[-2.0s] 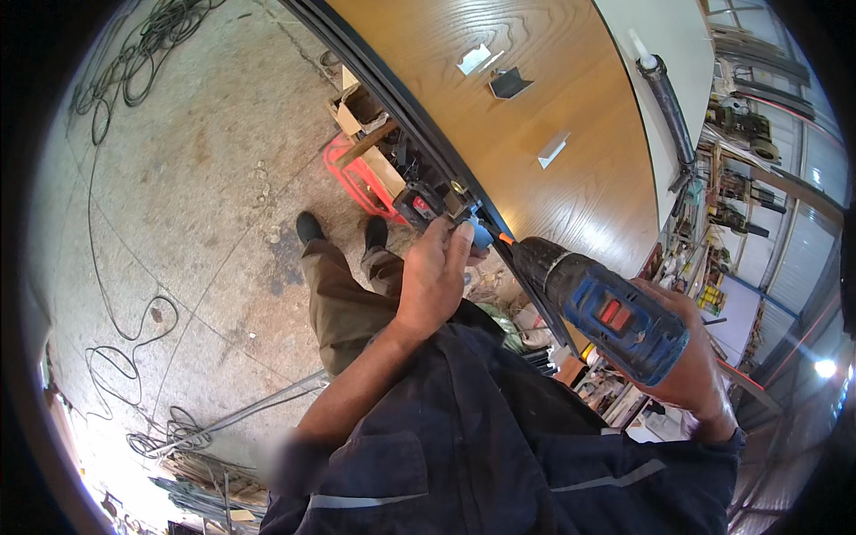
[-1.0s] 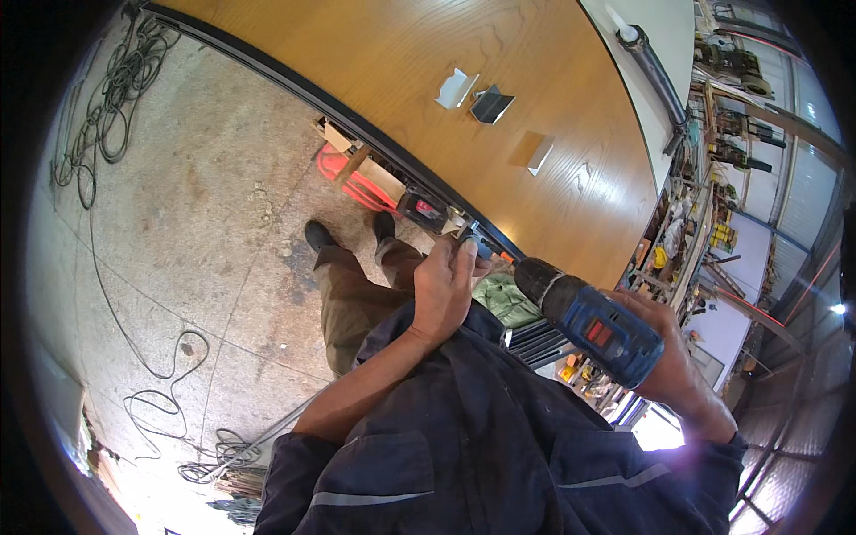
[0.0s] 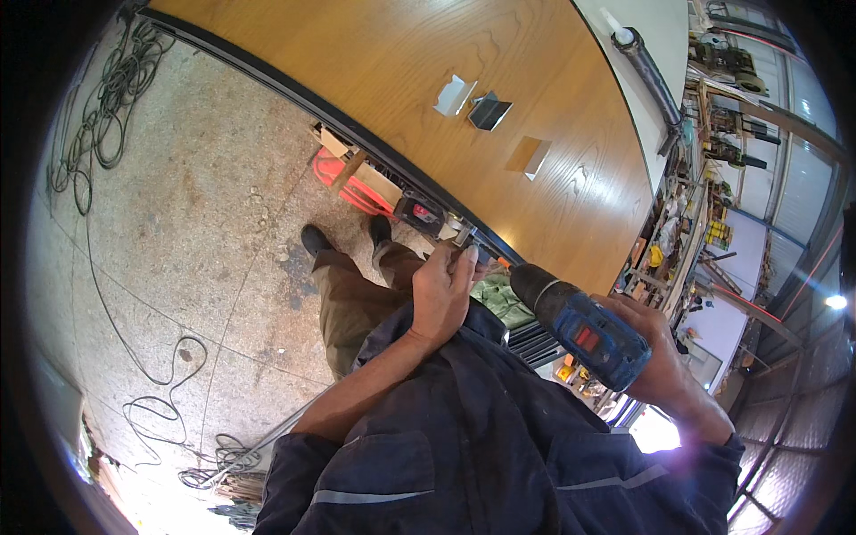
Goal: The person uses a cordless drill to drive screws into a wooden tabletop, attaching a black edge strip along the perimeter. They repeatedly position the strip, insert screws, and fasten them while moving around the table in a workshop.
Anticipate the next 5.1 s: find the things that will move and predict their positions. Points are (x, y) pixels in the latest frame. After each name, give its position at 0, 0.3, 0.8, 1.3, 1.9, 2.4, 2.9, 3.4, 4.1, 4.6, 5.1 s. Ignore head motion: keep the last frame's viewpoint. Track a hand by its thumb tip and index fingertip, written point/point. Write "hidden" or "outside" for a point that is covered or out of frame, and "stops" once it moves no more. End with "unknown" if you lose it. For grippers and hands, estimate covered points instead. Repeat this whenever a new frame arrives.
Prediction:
blue cordless drill: (582, 329) (592, 328) (598, 313) (596, 315) (599, 321) (594, 325) (591, 329) stops
right hand: (583, 355)/(584, 301) (590, 355)/(591, 302) (588, 352)/(595, 290) (586, 359)/(592, 294) (586, 364)/(593, 301) (586, 362)/(595, 300) (584, 365)/(590, 309) (582, 370)/(591, 309) (579, 367)/(586, 320) (578, 370)/(582, 308) (577, 367)/(581, 304)

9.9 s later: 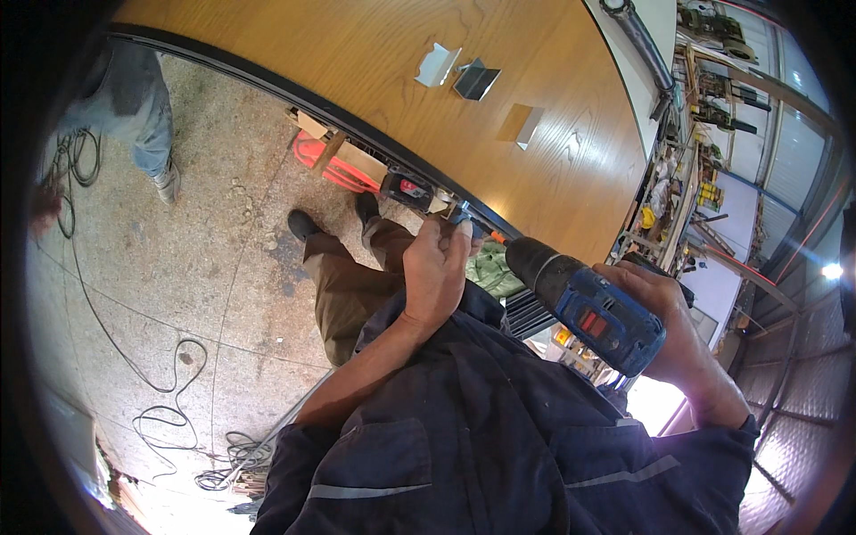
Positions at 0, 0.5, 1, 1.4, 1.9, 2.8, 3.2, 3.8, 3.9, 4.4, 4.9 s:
blue cordless drill: (590, 306) (585, 290) (577, 286) (576, 275) (657, 285) (468, 292) (410, 277) (418, 263) (416, 272) (428, 264) (423, 275)
small black metal bracket: (471, 223) (471, 223) (471, 224) (470, 220) (460, 220) (431, 220) (442, 225) stops
left hand: (463, 225)/(462, 229) (466, 227)/(465, 225) (467, 228)/(466, 224) (468, 224)/(468, 226) (442, 217)/(451, 225) (418, 211)/(406, 207) (425, 213)/(421, 210) (419, 216)/(414, 212) (423, 214)/(418, 212) (424, 217)/(413, 211) (408, 202)/(404, 209)
right hand: (590, 332)/(587, 274) (584, 317)/(578, 260) (583, 315)/(578, 255) (595, 284)/(575, 238) (636, 323)/(650, 267) (477, 315)/(475, 286) (406, 309)/(416, 304) (409, 288)/(418, 274) (406, 299)/(416, 283) (414, 292)/(422, 286) (411, 309)/(419, 300)

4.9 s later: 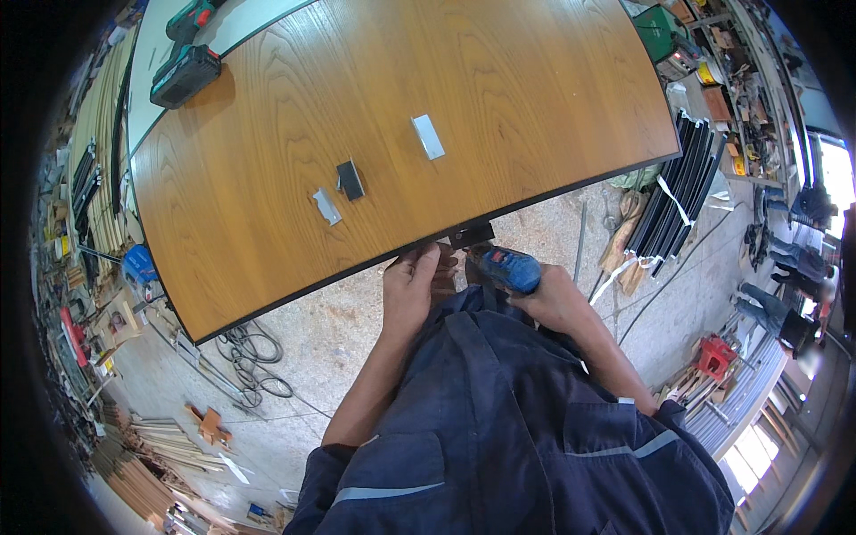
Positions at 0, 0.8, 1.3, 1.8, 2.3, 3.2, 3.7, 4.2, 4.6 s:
blue cordless drill: (507, 267) (518, 273) (522, 279) (522, 279) (524, 281) (532, 295) (549, 325) (564, 325) (550, 335)
silver angle piece with jagged edge: (326, 206) (326, 206) (326, 206) (326, 206) (322, 202) (289, 200) stops
small screw: hidden hidden hidden hidden hidden (232, 201) (427, 280) (449, 276) (457, 269)
left hand: (433, 248)/(444, 247) (471, 240)/(472, 241) (488, 233)/(481, 235) (479, 255)/(479, 259) (340, 225)/(329, 215) (240, 212)/(234, 208) (415, 287)/(419, 275) (431, 273)/(435, 265) (428, 264)/(435, 257)
right hand: (512, 302)/(521, 286) (521, 304)/(530, 290) (527, 310)/(538, 297) (531, 311)/(539, 294) (532, 316)/(539, 296) (536, 333)/(537, 302) (554, 360)/(548, 318) (561, 362)/(566, 322) (552, 369)/(554, 325)

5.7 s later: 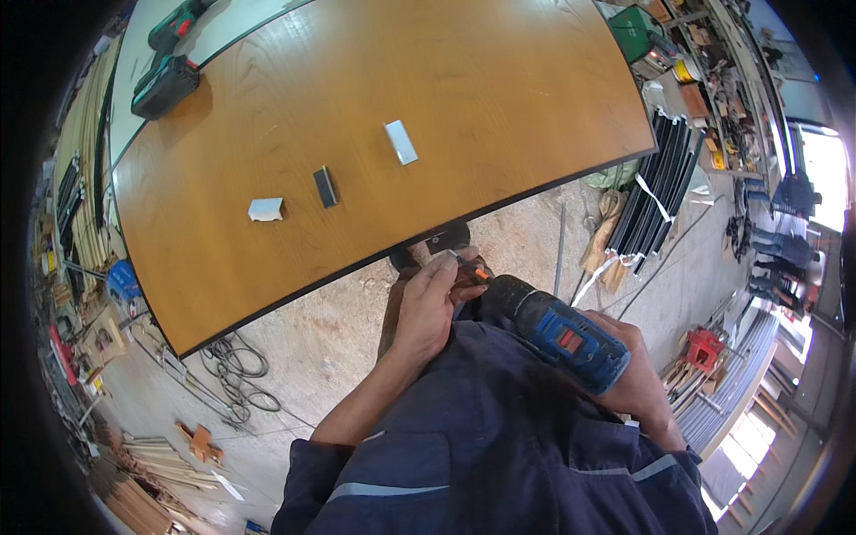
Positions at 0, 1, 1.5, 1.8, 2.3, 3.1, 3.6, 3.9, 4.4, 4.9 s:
blue cordless drill: (562, 334) (551, 329) (544, 325) (538, 319) (538, 315) (536, 309) (536, 305) (540, 302) (546, 298) (545, 295)
small screw: (456, 257) (449, 251) (431, 248) (425, 248) stops
left hand: (447, 261)/(468, 254) (441, 258)/(464, 252) (430, 262)/(433, 261) (443, 256)/(443, 253) stops
right hand: (561, 371)/(559, 317) (554, 366)/(548, 308) (545, 367)/(541, 303) (544, 367)/(535, 297) (542, 361)/(536, 292) (549, 350)/(530, 286) (544, 341)/(528, 286) (549, 338)/(533, 281) (558, 335)/(537, 272) (558, 329)/(534, 264)

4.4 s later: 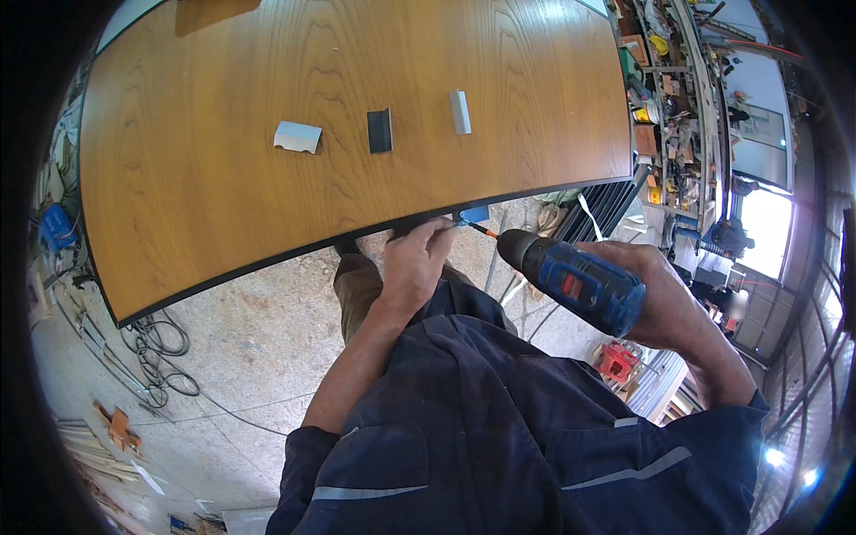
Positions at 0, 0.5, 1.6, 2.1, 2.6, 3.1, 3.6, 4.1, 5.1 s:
blue cordless drill: (576, 281) (579, 278) (567, 281) (547, 269) (573, 290) (505, 297) (493, 333) (536, 355) (534, 355)
left hand: (452, 232)/(445, 228) (453, 234)/(447, 228) (454, 235)/(447, 228) (446, 234)/(440, 226) (405, 282)/(401, 281) (434, 280)/(430, 275) (448, 292)/(438, 288) (473, 307)/(463, 304) (505, 242)/(494, 236)
right hand: (584, 313)/(570, 258) (587, 307)/(572, 251) (583, 294)/(565, 248) (582, 288)/(555, 240) (582, 311)/(576, 282) (503, 319)/(507, 310) (487, 354)/(490, 347) (524, 370)/(529, 359) (534, 360)/(528, 362)

